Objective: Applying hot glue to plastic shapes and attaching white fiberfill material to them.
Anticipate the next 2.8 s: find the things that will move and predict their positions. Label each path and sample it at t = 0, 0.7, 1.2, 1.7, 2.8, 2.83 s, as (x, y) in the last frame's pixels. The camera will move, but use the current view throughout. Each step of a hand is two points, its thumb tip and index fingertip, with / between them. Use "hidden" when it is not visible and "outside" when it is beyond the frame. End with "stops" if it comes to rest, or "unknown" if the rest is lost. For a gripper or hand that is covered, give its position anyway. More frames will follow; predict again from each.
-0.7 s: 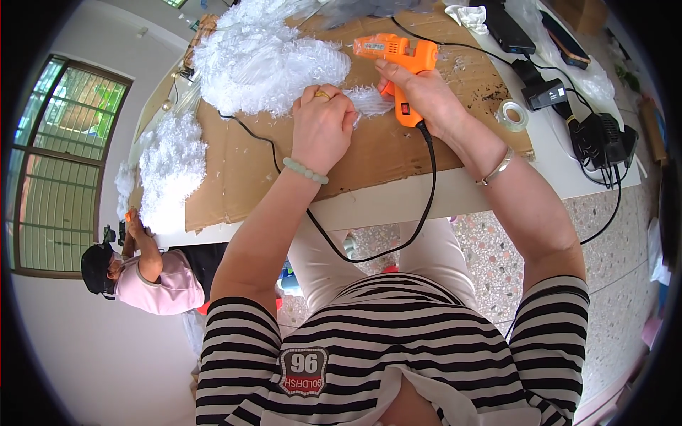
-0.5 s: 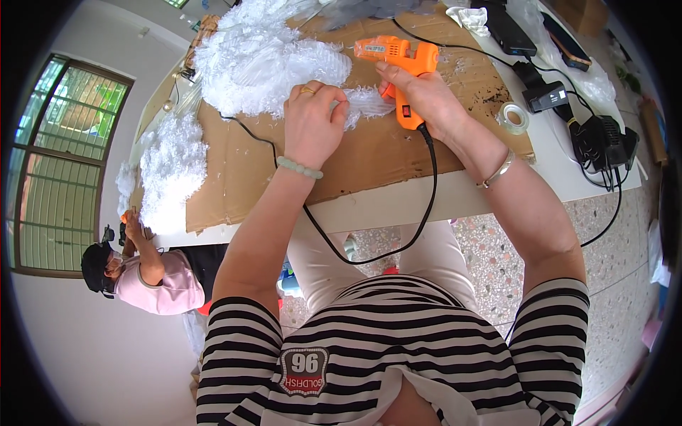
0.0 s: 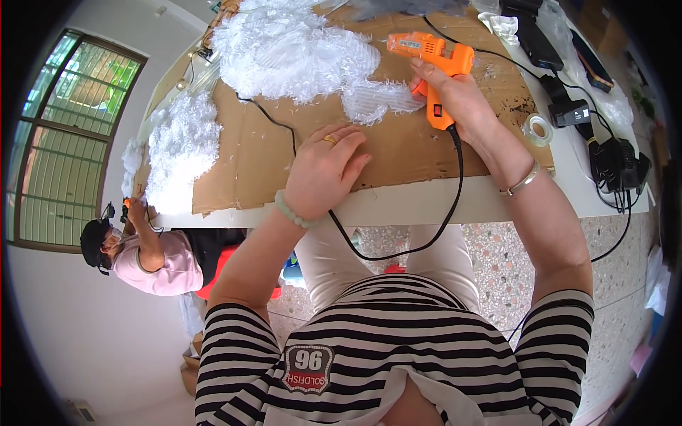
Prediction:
orange hot glue gun: (440, 62) (441, 61) (442, 61) (440, 61) (505, 93) (502, 98)
small ribbed plastic shape with white fiberfill: (377, 99) (377, 99) (379, 100) (379, 100) (415, 96) (417, 96)
left hand: (362, 153)/(362, 138) (366, 136)/(359, 118) (339, 91)/(342, 86) (346, 86)/(360, 79) (393, 102)/(407, 92) (394, 102)/(407, 92)
right hand: (416, 64)/(409, 70) (419, 62)/(413, 76) (419, 62)/(413, 74) (419, 60)/(413, 73) (486, 96)/(485, 102) (483, 102)/(484, 106)

